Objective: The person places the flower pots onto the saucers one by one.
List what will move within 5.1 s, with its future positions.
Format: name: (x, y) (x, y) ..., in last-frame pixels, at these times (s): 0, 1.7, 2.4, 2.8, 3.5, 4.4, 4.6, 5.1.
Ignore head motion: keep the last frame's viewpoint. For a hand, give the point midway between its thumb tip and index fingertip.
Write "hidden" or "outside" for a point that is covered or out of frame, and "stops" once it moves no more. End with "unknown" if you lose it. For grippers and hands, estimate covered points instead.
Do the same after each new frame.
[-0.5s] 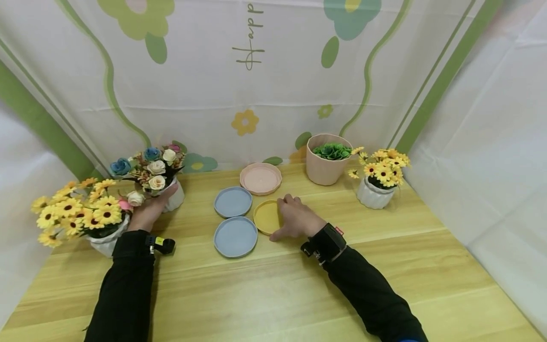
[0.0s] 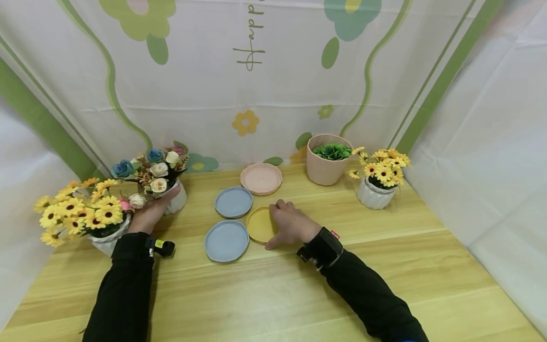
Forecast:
white pot of multicolored roses: (160, 181) (190, 196) (202, 203) (207, 206) (209, 206) (221, 211) stops
yellow saucer: (264, 224) (248, 235) (251, 231) (251, 232) (251, 232) (235, 244) (232, 245) (232, 248)
blue saucer: (227, 241) (204, 249) (208, 258) (209, 263) (210, 267) (202, 273) (199, 275) (197, 276)
left hand: (161, 182) (197, 199) (211, 205) (219, 208) (223, 210) (231, 211) (230, 210) unknown
right hand: (266, 228) (252, 239) (253, 234) unknown

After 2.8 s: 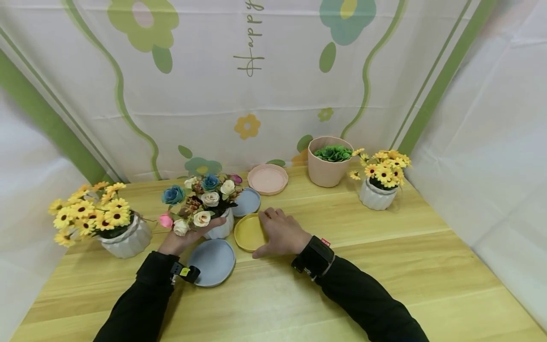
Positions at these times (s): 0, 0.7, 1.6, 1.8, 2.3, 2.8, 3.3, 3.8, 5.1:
white pot of multicolored roses: (209, 207) (211, 207) (222, 211) (223, 212) (223, 214) (224, 216) (223, 216) (224, 216) (205, 211)
yellow saucer: (252, 232) (252, 233) (237, 245) (234, 246) (234, 248) (233, 249) (234, 249) (234, 250) (218, 243)
blue saucer: (211, 262) (212, 266) (204, 271) (201, 274) stops
left hand: (221, 209) (225, 211) (232, 211) (231, 210) unknown

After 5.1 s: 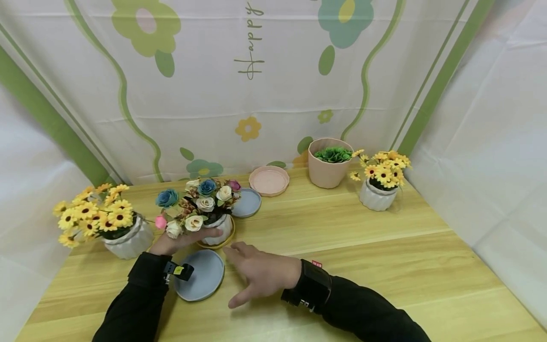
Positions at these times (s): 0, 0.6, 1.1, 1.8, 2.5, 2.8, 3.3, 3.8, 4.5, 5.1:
white pot of multicolored roses: (206, 211) (189, 205) (178, 201) (170, 197) (162, 195) stops
yellow saucer: (220, 243) (203, 237) (193, 231) (187, 227) (177, 223) (176, 223) (167, 227) stops
blue saucer: (199, 275) (199, 275) (199, 275) (199, 275) (194, 277) (195, 277) (194, 277) (198, 277) (203, 272) (221, 261)
white pot of yellow sunflowers: (111, 221) (111, 221) (111, 221) (111, 221) (111, 221) (111, 221) (111, 221) (111, 221) (99, 225) (101, 224)
left hand: (216, 216) (201, 216) (188, 209) (175, 202) (171, 204) (170, 205) (172, 208) (162, 213) (117, 225) (93, 242)
right hand: (224, 276) (221, 300) (215, 300) (196, 288) (184, 282) (186, 280) (189, 279) (192, 278) (200, 274) (220, 263)

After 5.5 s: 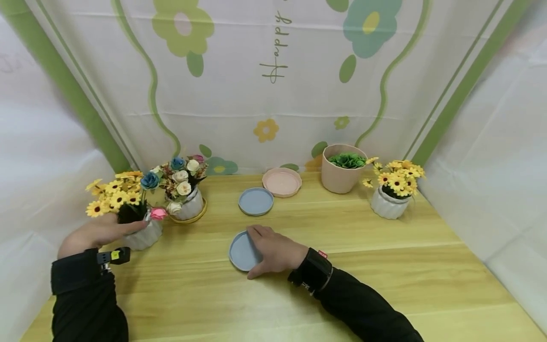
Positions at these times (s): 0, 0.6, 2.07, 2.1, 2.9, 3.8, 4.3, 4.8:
white pot of yellow sunflowers: (129, 210) (134, 209) (158, 211) (158, 211) (181, 210) (236, 222) (244, 225) (247, 223)
left hand: (126, 232) (129, 215) (159, 228) (158, 228) (184, 230) (236, 241) (243, 242) (247, 238)

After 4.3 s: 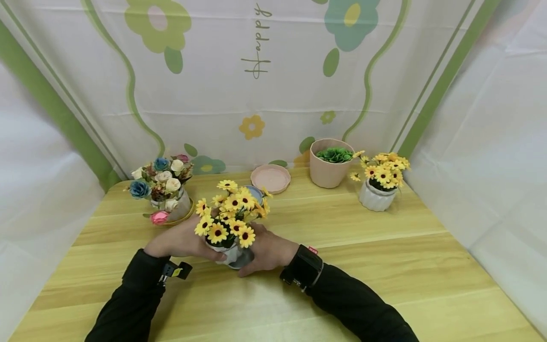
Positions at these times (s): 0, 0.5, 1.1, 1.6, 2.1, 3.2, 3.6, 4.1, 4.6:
yellow saucer: (179, 219) (179, 219) (179, 219) (179, 219) (179, 219) (179, 219) (184, 211) (188, 206) (180, 216)
blue saucer: (239, 256) (239, 259) (234, 261) (233, 261) (233, 262) (232, 261) (229, 261) (229, 261) hidden
left hand: (228, 242) (233, 237) (234, 236) (235, 236) (236, 236) (235, 238) (205, 217) (183, 207) (172, 208)

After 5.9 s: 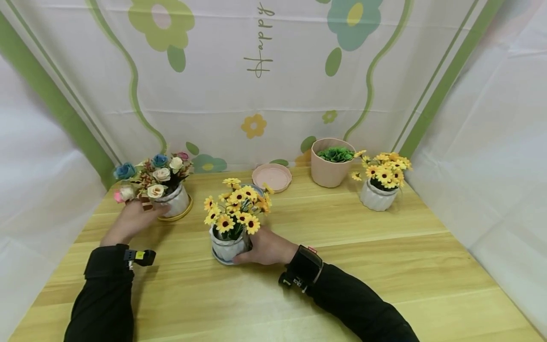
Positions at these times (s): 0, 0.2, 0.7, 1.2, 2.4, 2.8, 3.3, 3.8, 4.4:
white pot of multicolored roses: (163, 185) (164, 185) (164, 185) (163, 185) (157, 183) (152, 183) (146, 181) stops
yellow saucer: (178, 215) (179, 214) (180, 213) (178, 213) (172, 213) (167, 211) stops
blue saucer: (230, 259) (228, 259) (223, 256) (211, 245) (195, 222) (191, 218) (187, 213) (187, 213) (193, 213)
white pot of yellow sunflowers: (233, 219) (232, 219) (226, 216) (213, 207) (197, 187) (194, 184) (189, 180) stops
left hand: (160, 200) (161, 194) (167, 205) (168, 205) (165, 204) (159, 207) (151, 207) (157, 212) (173, 208)
right hand: (229, 245) (228, 244) (222, 241) (212, 231) (198, 217) (196, 205) (192, 200) (194, 200) (200, 214)

